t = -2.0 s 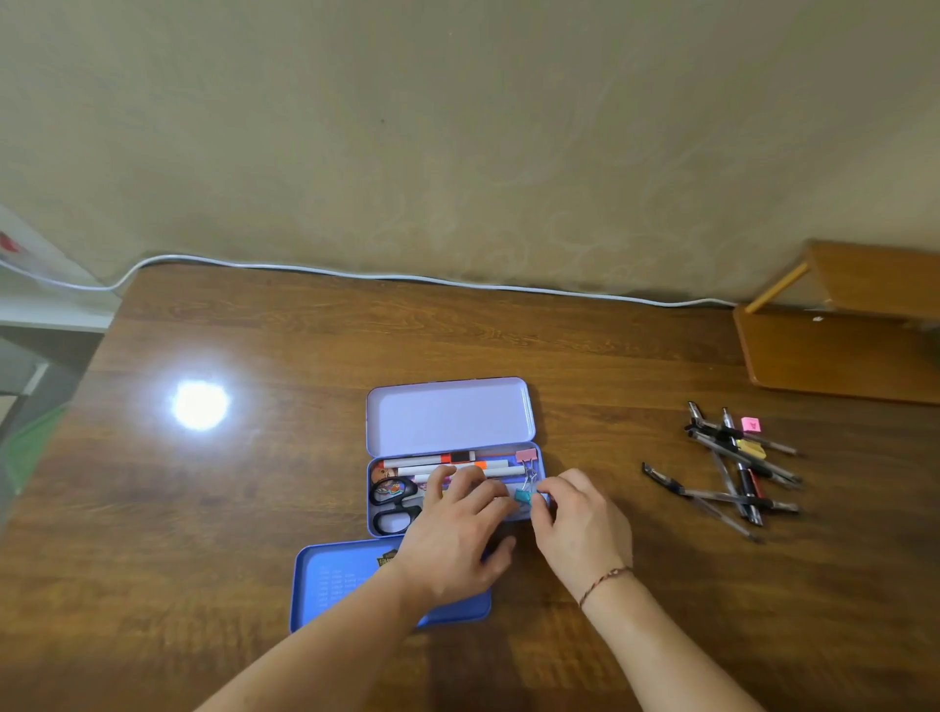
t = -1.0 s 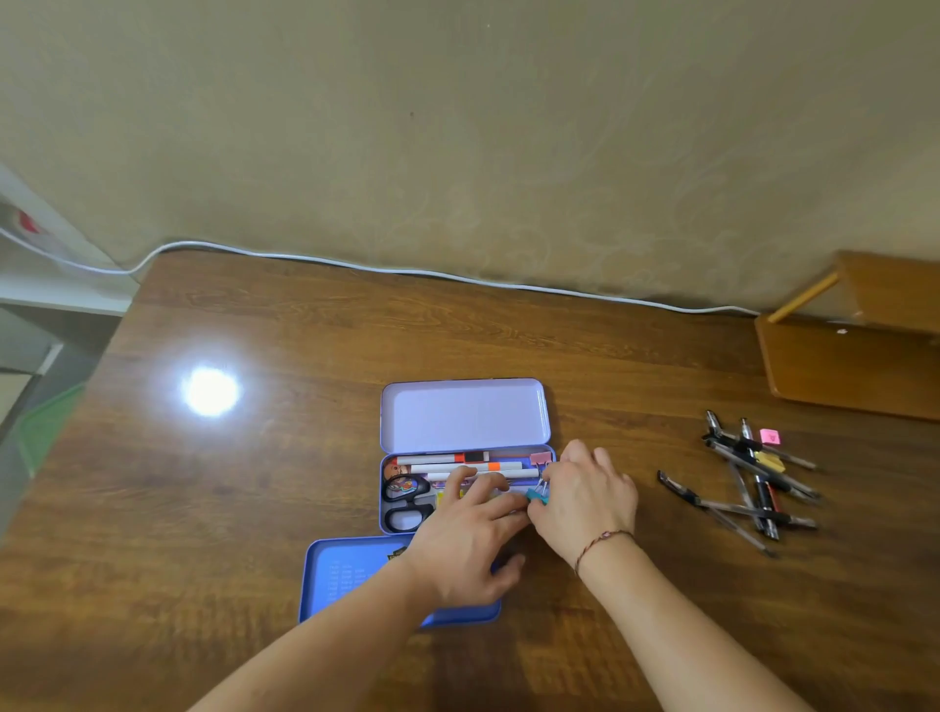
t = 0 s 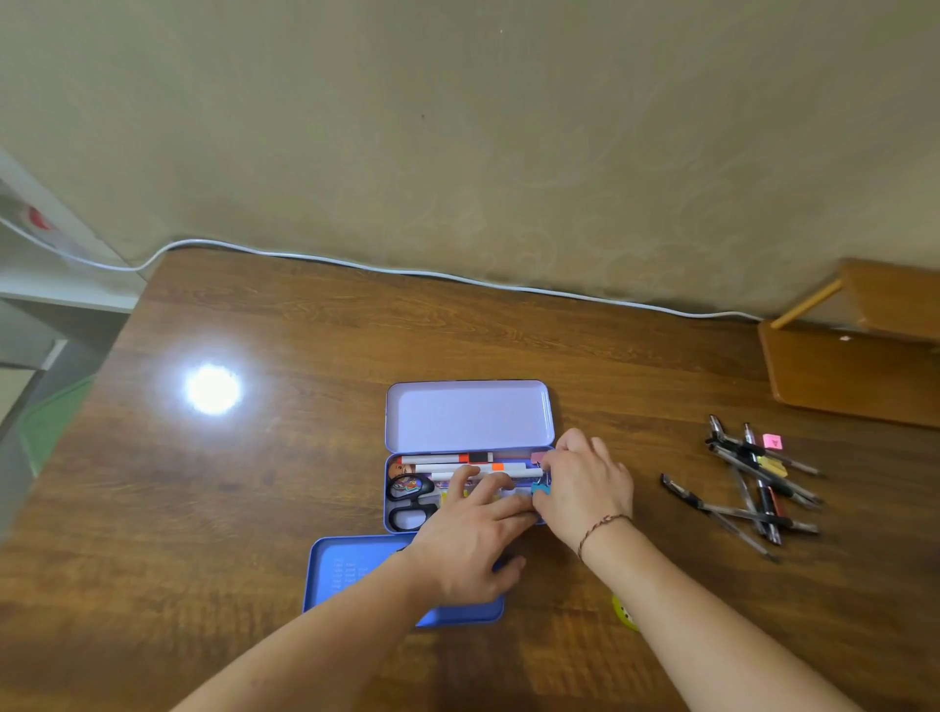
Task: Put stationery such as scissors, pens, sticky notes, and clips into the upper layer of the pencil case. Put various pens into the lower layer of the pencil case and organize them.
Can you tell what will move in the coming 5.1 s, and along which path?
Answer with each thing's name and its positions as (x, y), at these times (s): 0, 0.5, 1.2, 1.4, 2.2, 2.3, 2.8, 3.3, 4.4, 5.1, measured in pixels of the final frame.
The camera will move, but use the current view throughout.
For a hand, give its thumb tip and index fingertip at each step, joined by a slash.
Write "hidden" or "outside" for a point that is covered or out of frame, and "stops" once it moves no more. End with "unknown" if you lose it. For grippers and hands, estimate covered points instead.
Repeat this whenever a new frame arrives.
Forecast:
lavender hinged pencil case: (472, 451) (472, 451) (509, 462) (509, 462) (509, 462) (509, 462) (509, 462) (509, 462) (514, 467) (490, 375)
teal binder clip: (540, 486) (544, 492) (558, 407) stops
yellow binder clip: hidden (654, 623) (654, 623) (654, 623) (654, 623) (654, 623) (654, 631) (693, 541) (537, 411) (537, 411)
black gel pen: (762, 518) (762, 518) (762, 518) (762, 518) (756, 548) (766, 551) (793, 520) stops
left hand: (521, 559)/(535, 517) (523, 562)/(540, 510) (524, 525)/(527, 491) (528, 526)/(519, 464) (531, 525)/(500, 451) (537, 527)/(506, 450) (563, 551)/(543, 453) (551, 551)/(551, 489) (491, 547)/(485, 447) (471, 437)/(463, 357)
right hand: (528, 481)/(538, 448) (543, 480)/(536, 456) (692, 504)/(689, 482) (805, 471)/(796, 457) (762, 573)/(753, 559) (762, 578)/(752, 563) (646, 655)/(643, 580) (675, 551)/(673, 509) (582, 504)/(568, 481) (564, 407)/(571, 395)

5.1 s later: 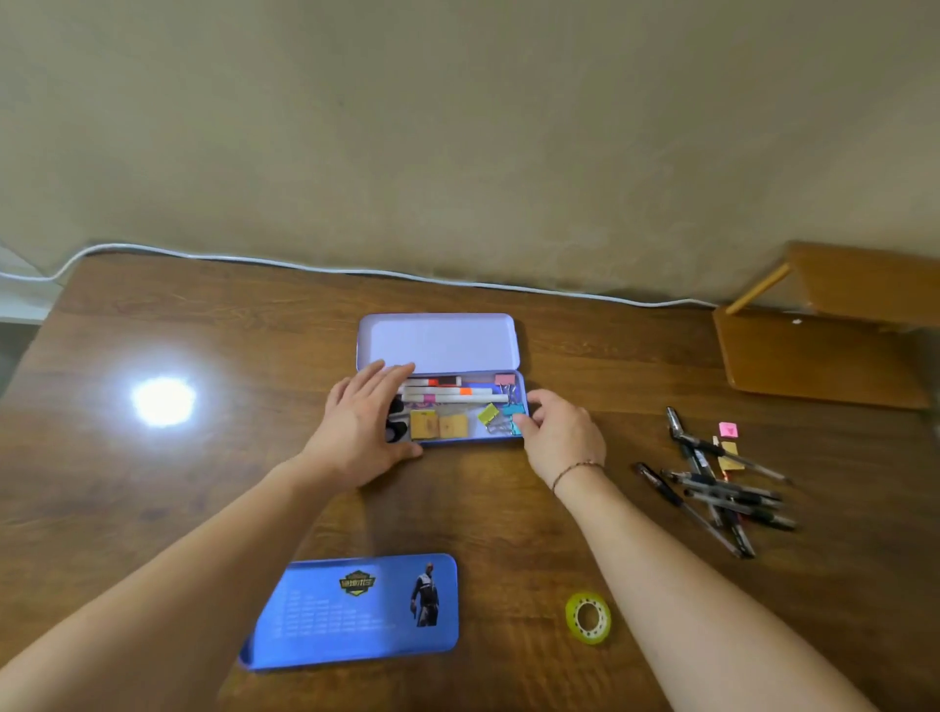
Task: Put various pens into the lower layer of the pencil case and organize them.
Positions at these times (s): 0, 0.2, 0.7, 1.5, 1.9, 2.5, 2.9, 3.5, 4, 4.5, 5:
blue pencil case tray: (352, 611) (352, 611) (381, 597) (526, 579) (543, 576) stops
black gel pen: (726, 489) (726, 489) (716, 487) (520, 541) (540, 551) (531, 545) stops
black gel pen: (687, 508) (687, 508) (687, 508) (687, 508) (688, 509) (641, 532) (518, 557) (515, 556) (515, 556) (515, 556) hidden
black gel pen: (692, 460) (692, 460) (692, 460) (692, 460) (692, 460) (692, 460) (692, 460) (628, 487) (545, 578) (512, 586) hidden
black gel pen: hidden hidden hidden (734, 496) (734, 496) (734, 496) (734, 496) (675, 494) (564, 551) (533, 560) (528, 571)
left hand: (421, 444)/(409, 360) (409, 463)/(398, 389) (354, 667)/(365, 551) (516, 626)/(504, 525) (498, 581)/(504, 542) (488, 568)/(479, 515) (494, 581)/(491, 534) (501, 585)/(485, 510) (508, 589)/(485, 510) (501, 596)/(484, 552) (493, 583)/(492, 534)
right hand: (517, 407)/(524, 394) (559, 428)/(564, 411) (726, 519)/(728, 496) (531, 541)/(526, 523) (713, 548)/(724, 525) (676, 546)/(673, 542) (544, 551)/(548, 541) (659, 540)/(655, 543) (589, 588)/(586, 591) (534, 539)/(522, 522) (517, 579)/(516, 552)

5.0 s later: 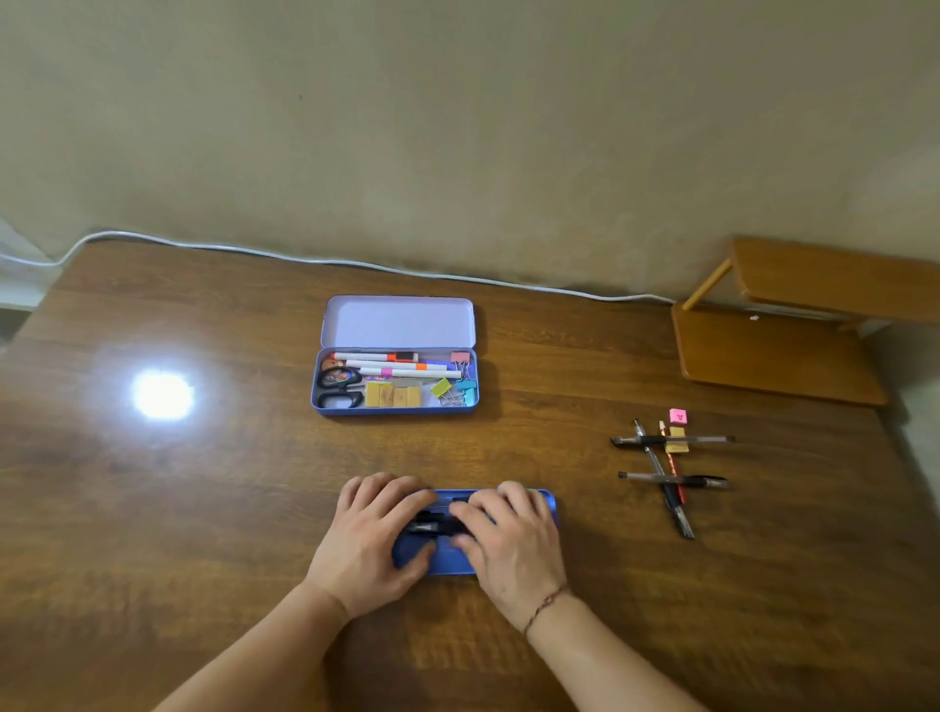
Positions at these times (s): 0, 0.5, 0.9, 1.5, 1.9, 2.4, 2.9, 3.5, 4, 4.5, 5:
black gel pen: (664, 479) (661, 482) (491, 553) (449, 557) stops
black gel pen: (673, 480) (673, 480) (673, 480) (656, 469) (450, 565) hidden hidden hidden hidden hidden hidden
black gel pen: (673, 440) (673, 440) (673, 440) (673, 440) (673, 440) (626, 410) (441, 581) (453, 581) stops
left hand: (429, 546)/(432, 500) (427, 532)/(426, 514) (429, 531)/(423, 475) (431, 533)/(429, 512) (416, 512)/(422, 493) (436, 543)/(434, 501) (392, 511)/(400, 468) (382, 508)/(404, 493) (405, 514)/(411, 502) (410, 505)/(408, 506) (407, 512)/(404, 502)
right hand: (450, 540)/(451, 515) (662, 516)/(673, 505) (537, 560)/(524, 558) (651, 478)/(650, 452) (446, 578)/(447, 554) (631, 420)/(629, 393) (452, 603)/(451, 584) (507, 507)/(500, 498) (493, 490)/(491, 491) (493, 504)/(490, 499) (487, 501)/(484, 494)

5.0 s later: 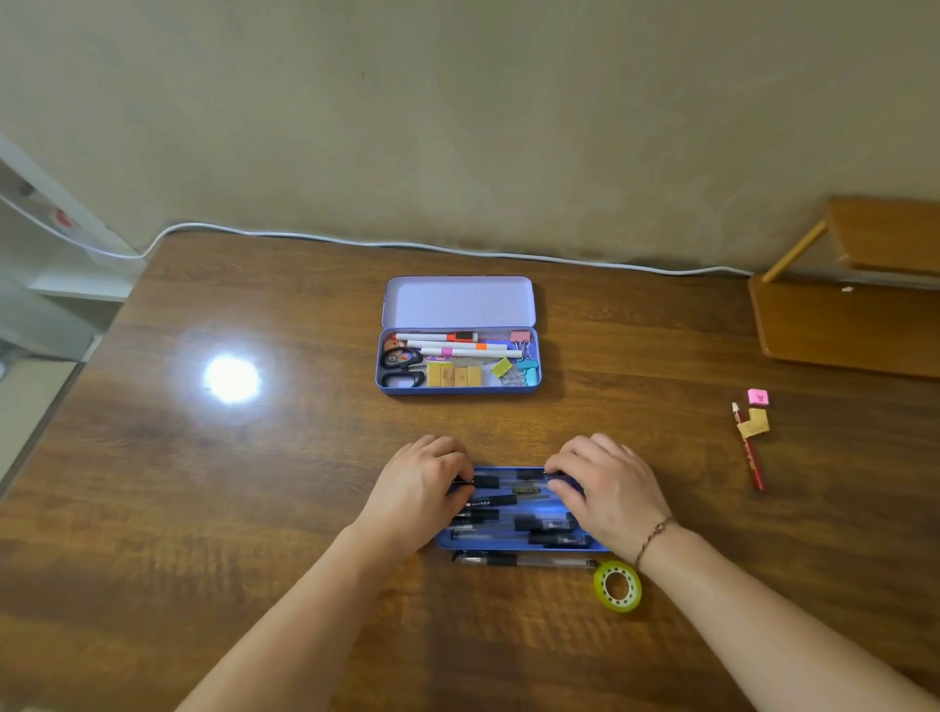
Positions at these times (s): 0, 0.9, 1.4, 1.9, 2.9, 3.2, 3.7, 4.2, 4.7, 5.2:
left hand: (472, 490)/(469, 481) (471, 480)/(471, 466) (537, 485)/(533, 461) (492, 488)/(497, 483) (459, 518)/(456, 510) (457, 494)/(453, 492) (446, 484)/(446, 476) (459, 526)/(456, 512) (450, 505)/(450, 502) (449, 502)/(448, 501)
right hand: (554, 481)/(550, 475) (505, 494)/(509, 484) (552, 441)/(574, 396) (571, 484)/(569, 475) (558, 493)/(558, 488) (571, 510)/(568, 507) (567, 526)/(561, 520) (571, 503)/(565, 510) (558, 511)/(556, 504) (557, 501)/(571, 509)

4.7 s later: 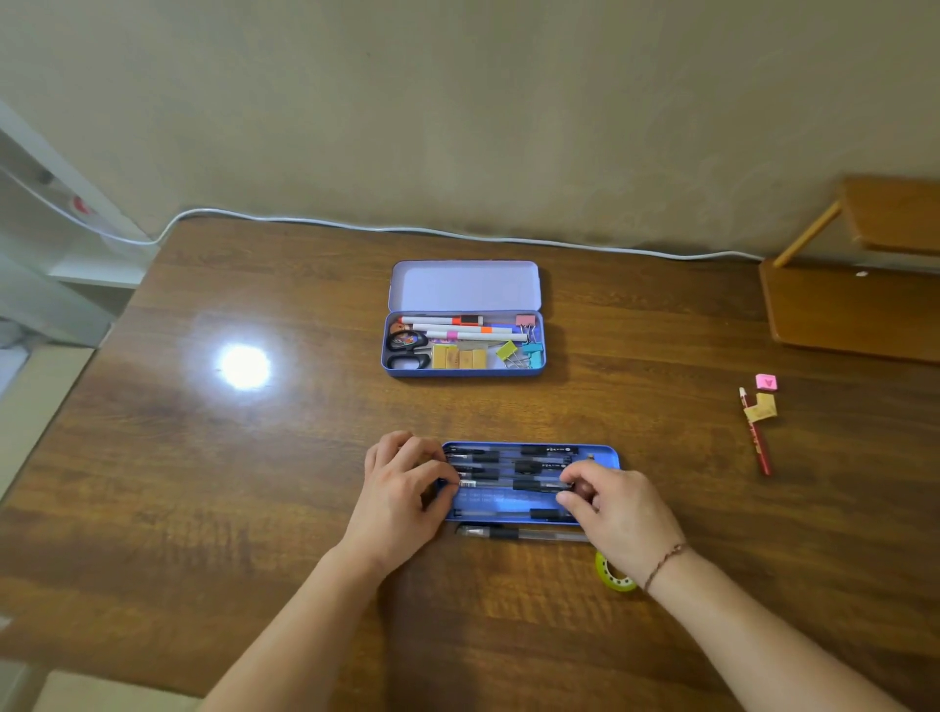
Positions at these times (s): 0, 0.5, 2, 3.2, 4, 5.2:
black gel pen: (526, 514) (526, 514) (498, 483) hidden (521, 492) (521, 492)
black gel pen: (526, 533) (526, 533) (526, 533) (506, 464) (513, 505) (524, 504)
left hand: (453, 484)/(454, 481) (452, 480)/(452, 479) (466, 479)/(459, 466) (512, 480)/(508, 487) (497, 502)/(520, 499) (505, 502)/(494, 434)
right hand: (560, 491)/(559, 484) (559, 481)/(573, 489) (544, 501)/(533, 495) (507, 498)/(513, 484) (573, 504)/(562, 485) (740, 449)/(757, 449)

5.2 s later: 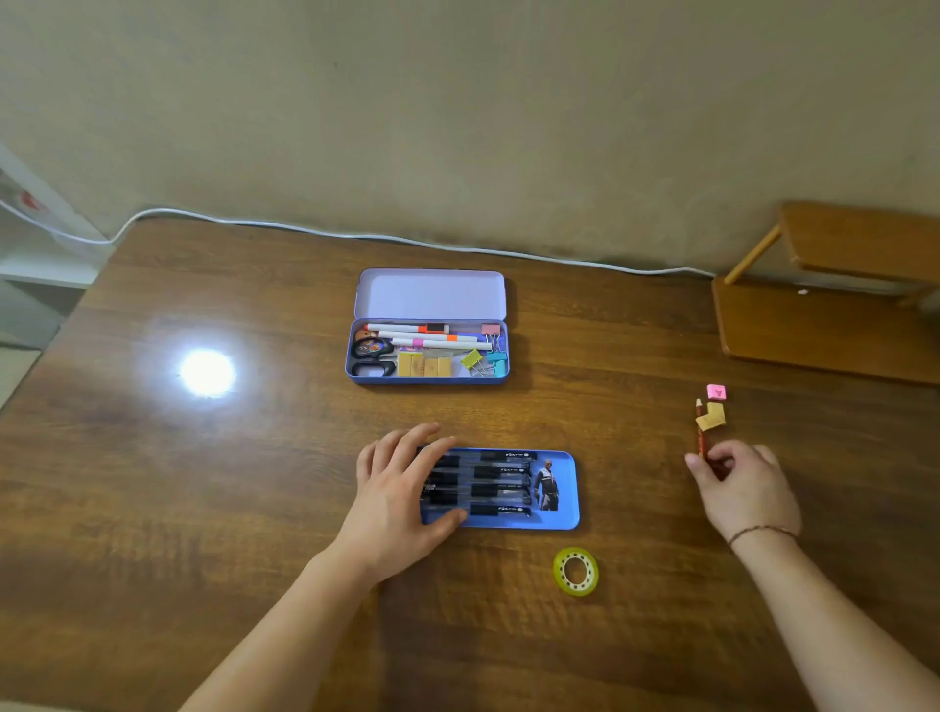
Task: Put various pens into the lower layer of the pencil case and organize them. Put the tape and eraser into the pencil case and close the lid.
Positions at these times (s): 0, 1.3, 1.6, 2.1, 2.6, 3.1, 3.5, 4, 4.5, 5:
yellow tape roll: (576, 571) (581, 568) (558, 475) stops
red pencil: (701, 439) (490, 522) (490, 522) (490, 522) (490, 522) (490, 522) (490, 522) (490, 522) hidden hidden
tan eraser: (709, 421) (709, 421) (709, 421) (706, 423) (583, 493) (558, 502) (551, 510) (555, 506) stops
tan eraser: (717, 411) (717, 411) (717, 411) (717, 411) (717, 411) (717, 411) (717, 411) (708, 414) (580, 511) (575, 508)
left hand: (465, 509)/(456, 442) (480, 512)/(462, 447) (478, 504)/(463, 444) (472, 489)/(463, 448) (469, 481)/(461, 450) (466, 478)/(461, 453) (468, 483)/(461, 453) (503, 506)/(478, 448) (561, 507)/(561, 435) (559, 500)/(560, 435)
right hand: (691, 455)/(707, 455) (572, 589)/(577, 541) (557, 502)/(560, 468) (719, 435)/(709, 408) (584, 501)/(576, 487) (558, 497)/(561, 496) (550, 515)/(559, 522) (701, 421)/(706, 410) (588, 506)/(577, 496) (573, 501)/(569, 492)

